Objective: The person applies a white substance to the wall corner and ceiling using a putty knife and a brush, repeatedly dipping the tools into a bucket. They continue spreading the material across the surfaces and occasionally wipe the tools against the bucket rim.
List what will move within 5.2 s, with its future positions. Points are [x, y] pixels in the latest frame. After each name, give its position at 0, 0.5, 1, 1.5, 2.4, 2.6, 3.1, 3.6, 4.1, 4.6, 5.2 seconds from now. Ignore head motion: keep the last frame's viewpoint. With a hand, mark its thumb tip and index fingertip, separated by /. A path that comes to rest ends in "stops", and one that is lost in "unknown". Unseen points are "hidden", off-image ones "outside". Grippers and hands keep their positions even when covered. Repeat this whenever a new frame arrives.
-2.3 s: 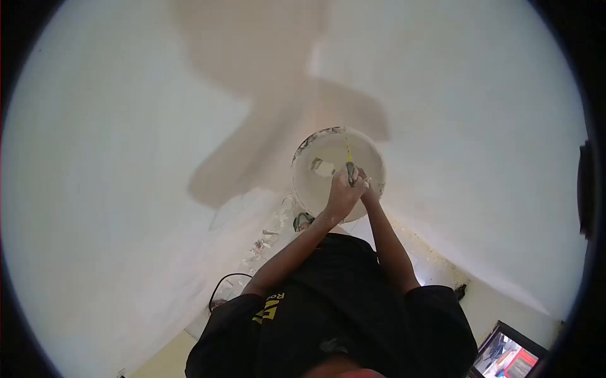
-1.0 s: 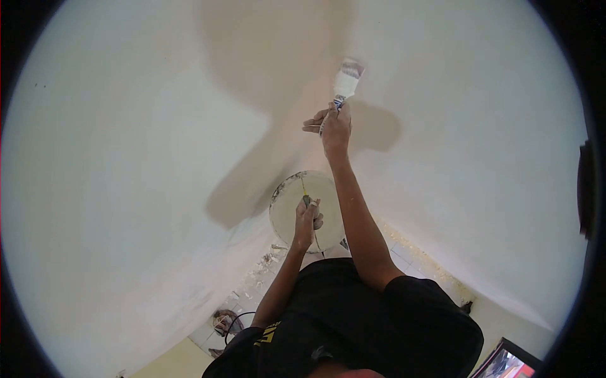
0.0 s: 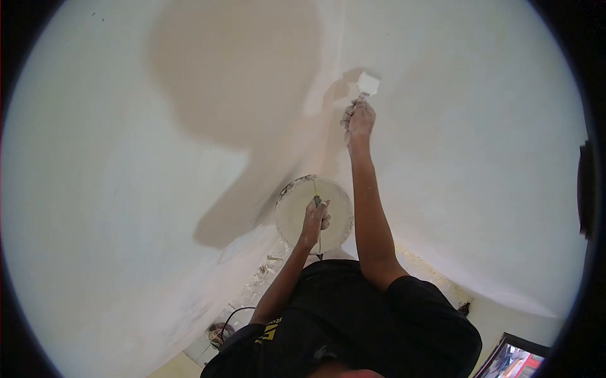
white paint bucket: [314, 215] [313, 218] [309, 217] [306, 215] [307, 230] [313, 228] [325, 215] stops
paint brush: [365, 92] [359, 152] [347, 213] [310, 220] [330, 237] [349, 236] [361, 165] [352, 116] [350, 130] [372, 144] [378, 102]
left hand: [324, 203]/[325, 205] [325, 207]/[319, 213] [333, 219]/[323, 219] [330, 225]/[323, 218] [327, 228]/[319, 229] [329, 219]/[321, 223] [333, 213]/[328, 219] [330, 214]/[323, 220] [329, 214]/[324, 220] [328, 219]/[323, 225] [323, 215]/[320, 219]
right hand: [362, 97]/[353, 103] [359, 156]/[355, 161] [357, 215]/[358, 219] [319, 218]/[321, 217] [333, 239]/[335, 240] [360, 242]/[359, 248] [356, 169]/[355, 169] [342, 127]/[343, 125] [340, 134]/[343, 135] [368, 151]/[365, 151] [373, 116]/[367, 115]

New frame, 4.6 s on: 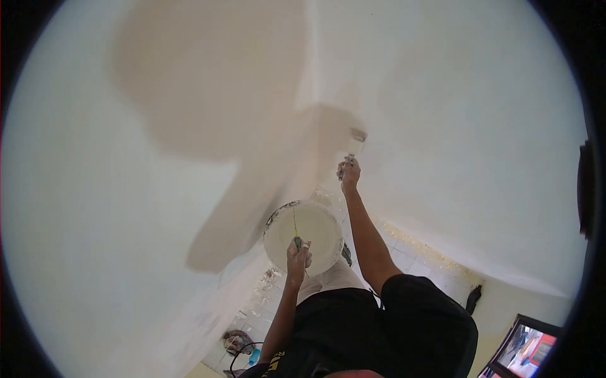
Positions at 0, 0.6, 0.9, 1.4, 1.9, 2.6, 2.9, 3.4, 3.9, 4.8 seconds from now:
paint brush: [353, 150] [351, 117] [340, 146] [345, 121] [340, 176] [335, 131] [331, 100] [322, 103] [343, 160] [340, 154]
left hand: [307, 243]/[302, 249] [301, 240]/[299, 243] [300, 241]/[298, 245] [300, 239]/[296, 244] [296, 243]/[294, 246] [297, 236]/[298, 239] [297, 236]/[298, 239] [298, 234]/[299, 237] [299, 237]/[298, 241] [296, 239]/[293, 243]
right hand: [349, 158]/[346, 158] [346, 133]/[340, 133] [337, 155]/[335, 158] [343, 131]/[334, 139] [337, 180]/[334, 185] [333, 145]/[332, 147] [320, 120]/[321, 119] [323, 99]/[314, 108] [341, 160]/[337, 164] [340, 160]/[334, 167]

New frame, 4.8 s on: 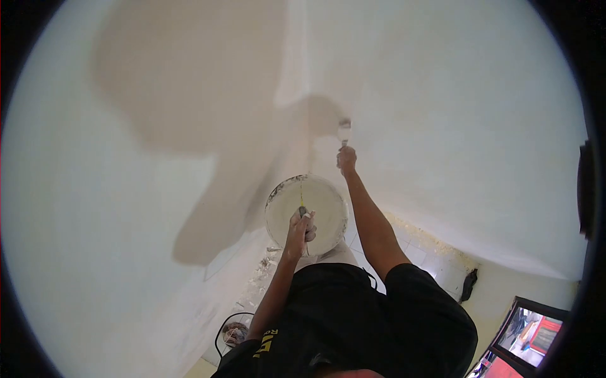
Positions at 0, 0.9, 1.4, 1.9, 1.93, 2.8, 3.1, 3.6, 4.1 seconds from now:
white paint bucket: [306, 215] [311, 201] [312, 203] [312, 207] [312, 206] [313, 211] [314, 211] [305, 222] [297, 223]
paint brush: [345, 137] [323, 88] [332, 125] [355, 84] [353, 90] [349, 128] [356, 110] [359, 160] hidden
left hand: [309, 214]/[306, 219] [313, 204]/[312, 207] [312, 206]/[313, 208] [312, 207]/[311, 210] [312, 207]/[310, 211] [310, 207]/[311, 211] [312, 206]/[308, 214] [310, 214]/[310, 219] [314, 232]/[307, 233]
right hand: [344, 143]/[339, 151] [321, 93]/[315, 99] [329, 122]/[325, 125] [350, 100]/[344, 106] [350, 104]/[343, 109] [353, 132]/[348, 141] [355, 115]/[350, 126] [372, 173]/[369, 179] [316, 214]/[320, 213]

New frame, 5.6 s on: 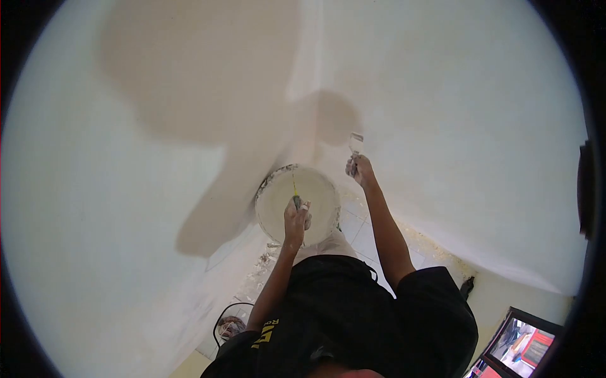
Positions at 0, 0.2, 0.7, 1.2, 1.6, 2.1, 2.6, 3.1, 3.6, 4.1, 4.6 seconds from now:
white paint bucket: [297, 205] [300, 201] [298, 203] [299, 203] [301, 200] [299, 200] [296, 201] [292, 208] [283, 212] [301, 201] [312, 189]
paint brush: [355, 150] [359, 121] [348, 141] [352, 112] [350, 122] [332, 120] [351, 148] [302, 197] [294, 215] [341, 212] [351, 142]
left hand: [305, 202]/[302, 208] [306, 200]/[304, 203] [300, 205]/[295, 210] [302, 202]/[300, 208] [304, 199]/[301, 204] [299, 201]/[297, 206] [303, 200]/[300, 203] [312, 215]/[304, 220] [316, 216]/[308, 220] [312, 196]/[308, 202] [318, 191]/[316, 195]
right hand: [352, 154]/[351, 156] [353, 127]/[352, 128] [338, 145]/[338, 149] [350, 124]/[349, 124] [342, 132]/[343, 133] [335, 130]/[338, 134] [356, 160]/[358, 164] [305, 201]/[309, 200] [306, 213]/[305, 209] [352, 216]/[354, 223] [347, 147]/[346, 149]

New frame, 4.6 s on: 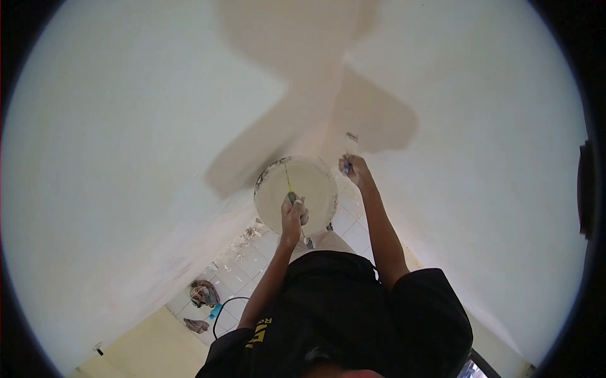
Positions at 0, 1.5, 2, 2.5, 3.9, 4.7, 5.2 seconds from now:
paint brush: [349, 151] [361, 129] [354, 101] [352, 117] [351, 162] [360, 159] [360, 157]
left hand: [300, 200]/[298, 203] [292, 195]/[291, 200] [293, 197]/[290, 202] [288, 200]/[288, 205] [283, 199]/[280, 204] stops
right hand: [344, 155]/[343, 157] [358, 145]/[359, 143] [349, 105]/[347, 107] [348, 135]/[349, 131] [349, 172]/[349, 172] [358, 167]/[352, 169] [359, 163]/[352, 165]

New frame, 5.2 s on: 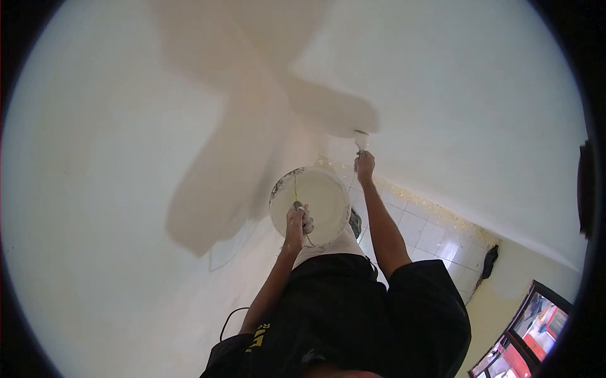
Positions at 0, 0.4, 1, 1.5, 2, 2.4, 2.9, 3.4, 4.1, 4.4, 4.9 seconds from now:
white paint bucket: [310, 207] [310, 207] [305, 220] [294, 237] [292, 238] [291, 233] [292, 233] [292, 244] [292, 217] stops
paint brush: [361, 145] [361, 161] [347, 186] [334, 229] [328, 225] [324, 221] [324, 224] [320, 225] [306, 202] [309, 206] [315, 188]
left hand: [303, 206]/[302, 212] [305, 205]/[304, 211] [301, 210]/[303, 215] [295, 219]/[294, 227] [293, 220]/[293, 229] [296, 216]/[295, 226] [296, 216]/[297, 224] [290, 227]/[293, 233] [315, 218]/[309, 216] [321, 221]/[313, 219] [325, 217]/[316, 211]
right hand: [362, 150]/[357, 154] [361, 165]/[357, 170] [355, 199]/[352, 206] [341, 238]/[345, 240] [333, 236]/[339, 231] [330, 231]/[335, 227] [326, 227]/[328, 221] [324, 227]/[323, 224] [321, 202]/[324, 196] [320, 206]/[323, 204] [326, 179]/[326, 177]

